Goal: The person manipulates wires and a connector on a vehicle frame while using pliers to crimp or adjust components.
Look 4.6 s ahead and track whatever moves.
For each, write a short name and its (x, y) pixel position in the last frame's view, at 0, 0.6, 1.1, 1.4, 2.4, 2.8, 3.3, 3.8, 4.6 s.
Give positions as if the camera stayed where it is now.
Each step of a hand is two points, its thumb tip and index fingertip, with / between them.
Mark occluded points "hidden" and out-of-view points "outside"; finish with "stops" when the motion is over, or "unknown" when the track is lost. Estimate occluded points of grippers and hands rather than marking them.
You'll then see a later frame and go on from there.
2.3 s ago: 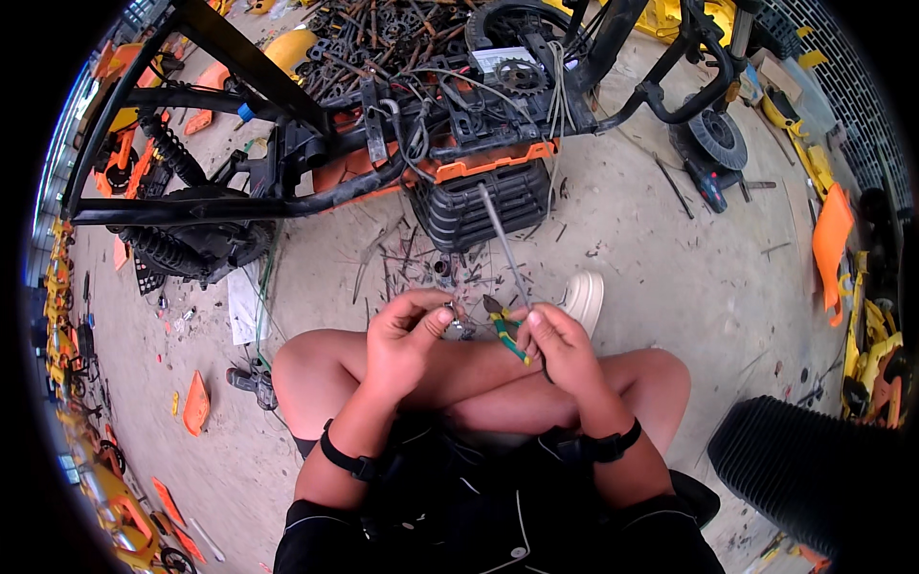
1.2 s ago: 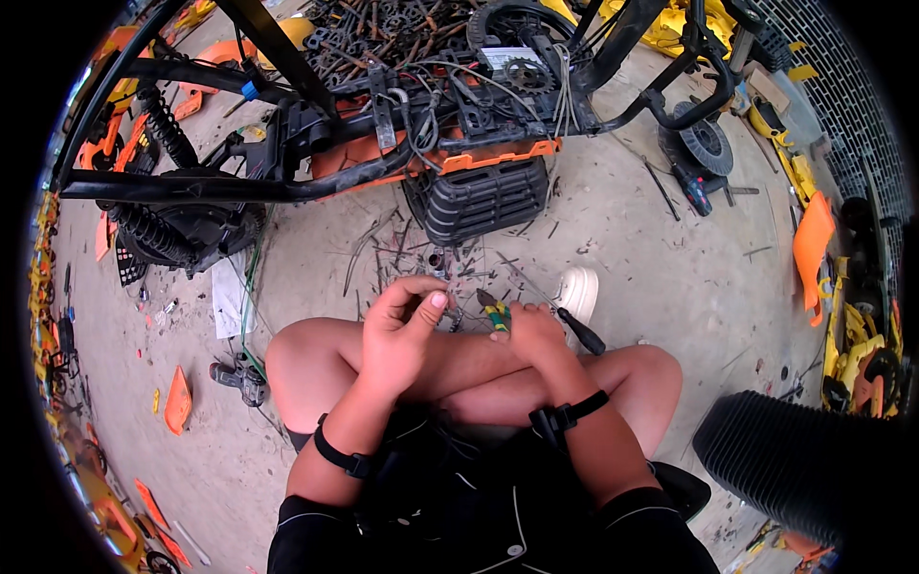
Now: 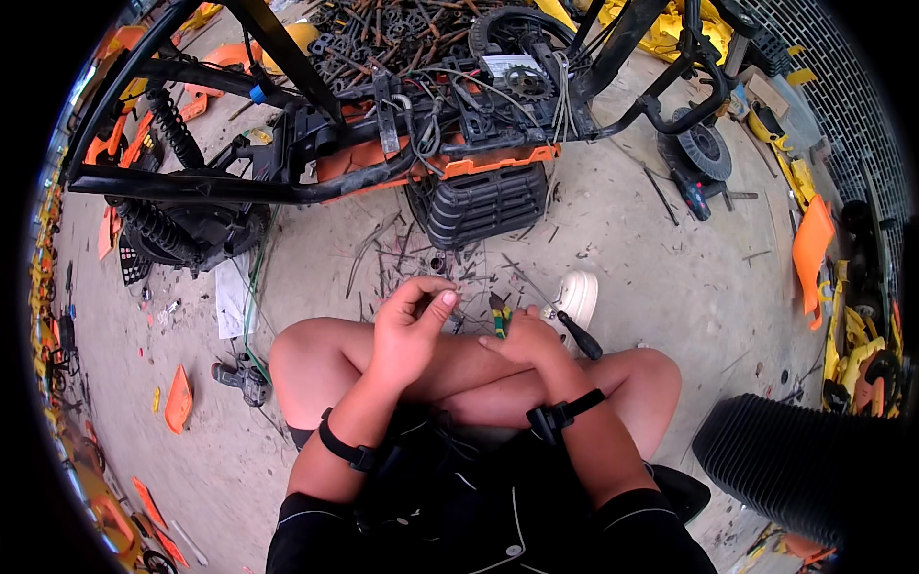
green and yellow pliers: (500, 317) (537, 291) (511, 291) (494, 317) (490, 314) (503, 318) (514, 328) (605, 263) (638, 267)
small metal connector with wire: hidden (451, 288) (456, 289) (466, 303) (453, 314) (472, 311) (485, 325) hidden hidden
right hand: (486, 340)/(519, 318) (551, 304)/(519, 296) (503, 341)/(488, 301) (505, 342)/(496, 289) (511, 320)/(499, 282) (502, 335)/(502, 295) (508, 342)/(499, 306) (576, 293)/(586, 254) (613, 276)/(623, 256)

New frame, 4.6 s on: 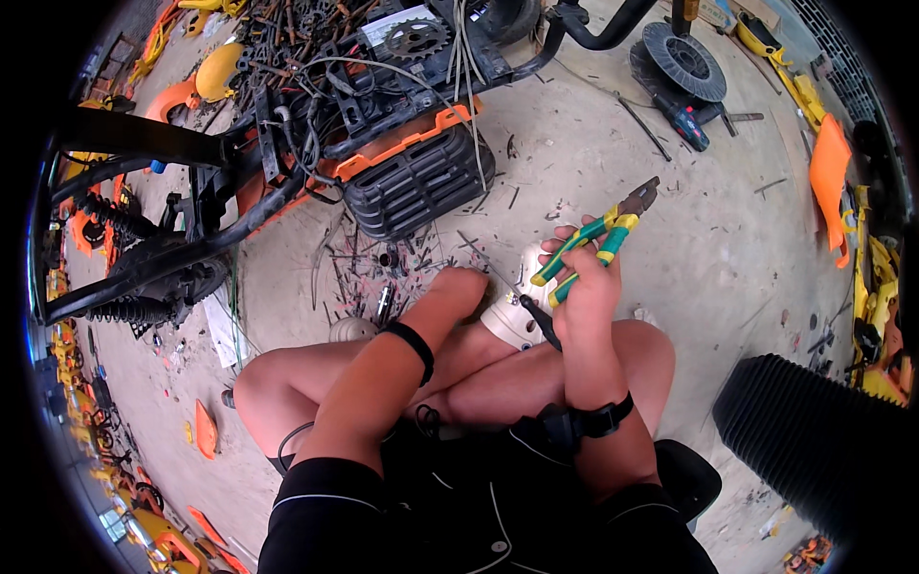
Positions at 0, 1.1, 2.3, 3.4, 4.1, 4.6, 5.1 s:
green and yellow pliers: (603, 234) (555, 236) (420, 314) (427, 319) (432, 329) (429, 338) (498, 272)
small metal connector with wire: hidden (412, 336) (374, 305) (373, 312) (365, 327) (367, 325) (320, 310)
left hand: (470, 297)/(474, 291) (410, 350)/(414, 322) (367, 308)/(374, 307) (365, 311)/(373, 311) (361, 330)/(374, 342) (361, 327)/(368, 340) (314, 318)/(325, 315)
right hand: (568, 252)/(585, 219) (523, 268)/(533, 232) (438, 340)/(410, 293) (436, 333)/(413, 292) (441, 344)/(418, 309) (437, 351)/(417, 313) (477, 320)/(473, 271)

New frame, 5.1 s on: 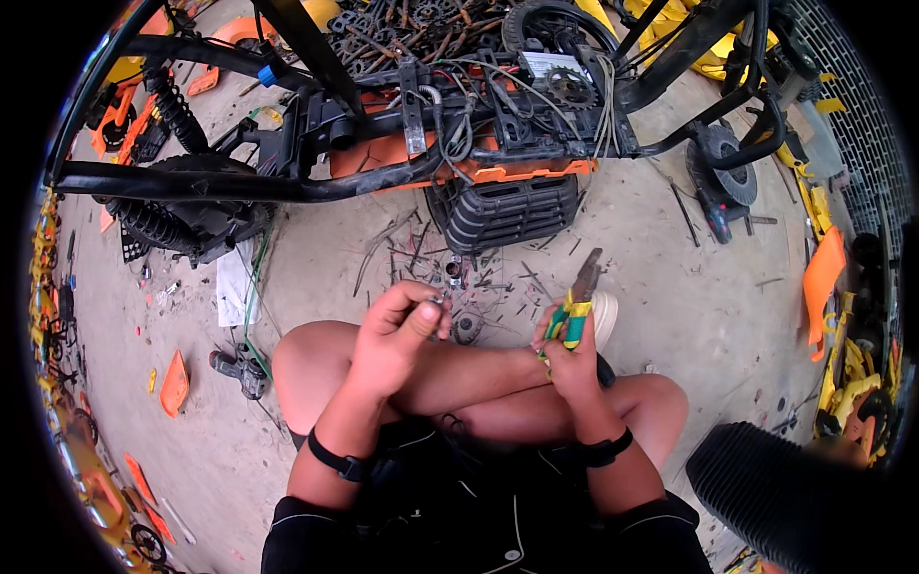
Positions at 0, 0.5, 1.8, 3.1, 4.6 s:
green and yellow pliers: (574, 309) (500, 334) (493, 338) (495, 337) (532, 315)
small metal connector with wire: (438, 301) (468, 302) (478, 309) (483, 317) (442, 281)
left hand: (431, 308)/(439, 308) (463, 311)/(472, 298) (475, 317)/(470, 307) (477, 320)/(470, 310) (436, 284)/(444, 278)
right hand: (544, 346)/(554, 302) (503, 374)/(494, 324) (497, 380)/(493, 321) (499, 382)/(495, 324) (514, 338)/(517, 316)

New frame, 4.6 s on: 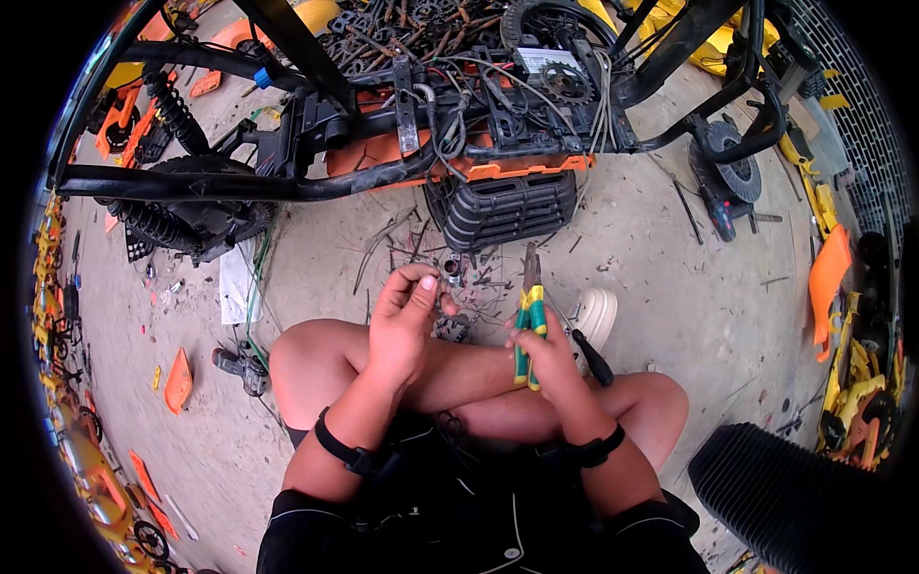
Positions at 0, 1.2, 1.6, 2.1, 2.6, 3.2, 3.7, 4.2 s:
green and yellow pliers: (530, 313) (521, 352) stops
long black-handled screwdriver: (574, 331) (567, 312) (561, 296) (521, 335) (541, 343) (535, 345) (531, 360) (533, 367)
small metal connector with wire: (437, 278) (460, 295) (458, 290) (425, 268) (441, 271) stops
left hand: (431, 281)/(439, 275) (453, 302)/(460, 281) (451, 298)/(451, 279) (422, 278)/(412, 263) (436, 282)/(422, 268) (442, 280)/(431, 265) (447, 278)/(426, 257) (444, 284)/(445, 279)
right hand: (512, 335)/(516, 313) (579, 334)/(583, 323) (551, 340)/(549, 337) (541, 357)/(532, 357) (562, 368)/(557, 350) (558, 379)/(559, 345) (551, 390)/(552, 362) (553, 384)/(546, 367)

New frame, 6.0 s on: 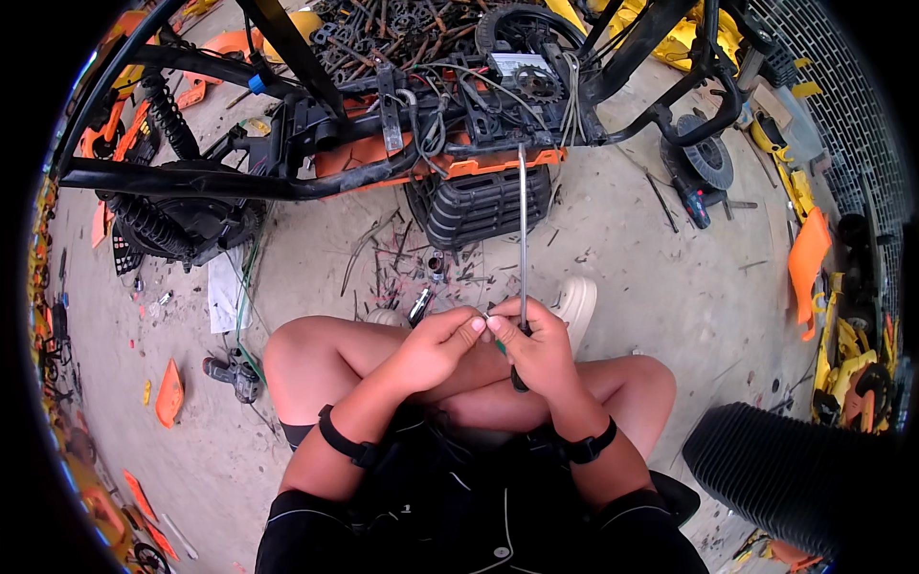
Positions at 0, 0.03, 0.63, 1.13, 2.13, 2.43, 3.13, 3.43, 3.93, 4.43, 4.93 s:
long black-handled screwdriver: (523, 284) (525, 284) (529, 288) (534, 302) (524, 318) (508, 330) (469, 368) (472, 354) (556, 289) (542, 301) (513, 299)
small metal connector with wire: (485, 319) (487, 318) (487, 319) (445, 289) (437, 295) (426, 302) (393, 318) (399, 307) (439, 309) (484, 320) (485, 325)
left hand: (482, 324)/(484, 336) (485, 324)/(486, 332) (482, 323)/(490, 310) (439, 294)/(447, 278) (442, 302)/(447, 286) (433, 309)/(440, 297) (401, 326)/(409, 308) (408, 312)/(411, 296) (457, 315)/(456, 292) (486, 330)/(496, 301) (484, 332)/(484, 321)
right hand: (491, 318)/(494, 318) (493, 317)/(495, 318) (492, 322)/(497, 319) (543, 314)/(539, 305) (540, 328)/(540, 320) (523, 346)/(524, 346) (479, 384)/(472, 396) (474, 365)/(469, 368) (509, 317)/(502, 313) (494, 319)/(488, 314) (492, 324)/(493, 325)

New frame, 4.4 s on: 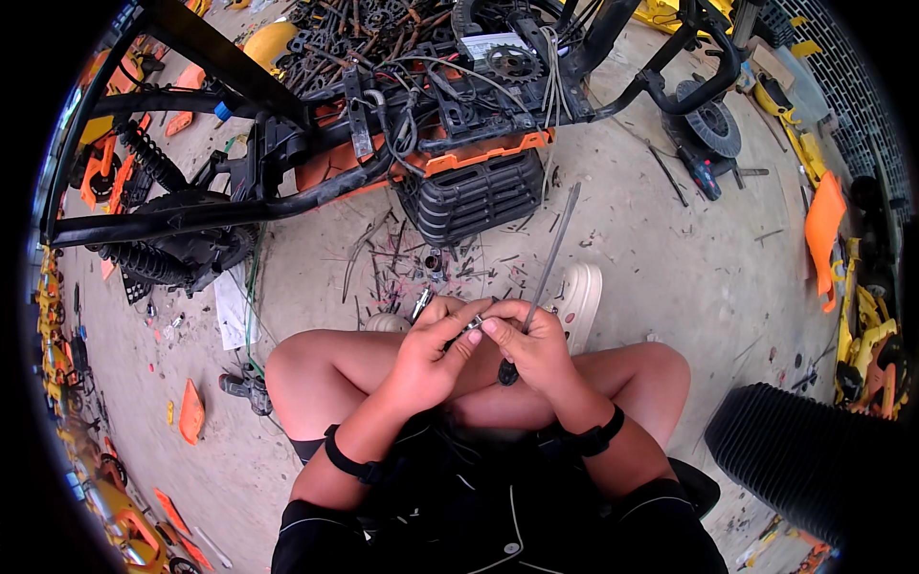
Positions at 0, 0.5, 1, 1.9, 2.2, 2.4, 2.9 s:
long black-handled screwdriver: (537, 298) (507, 297) (515, 295) (542, 282) (532, 302) (532, 293) (529, 291)
small metal connector with wire: (475, 323) (478, 328) (474, 323) (442, 299) (431, 301) (473, 301) (478, 298)
left hand: (478, 335)/(486, 303) (477, 335)/(476, 324) (467, 327)/(465, 315) (435, 300)/(440, 293) (427, 297)/(433, 291) (466, 304)/(474, 297) (477, 302)/(479, 295)
right hand: (486, 321)/(481, 316) (486, 325)/(487, 327) (483, 322)/(480, 322) (517, 287)/(506, 285) (506, 293)/(498, 297) (496, 300)/(486, 295) (485, 306)/(491, 307)

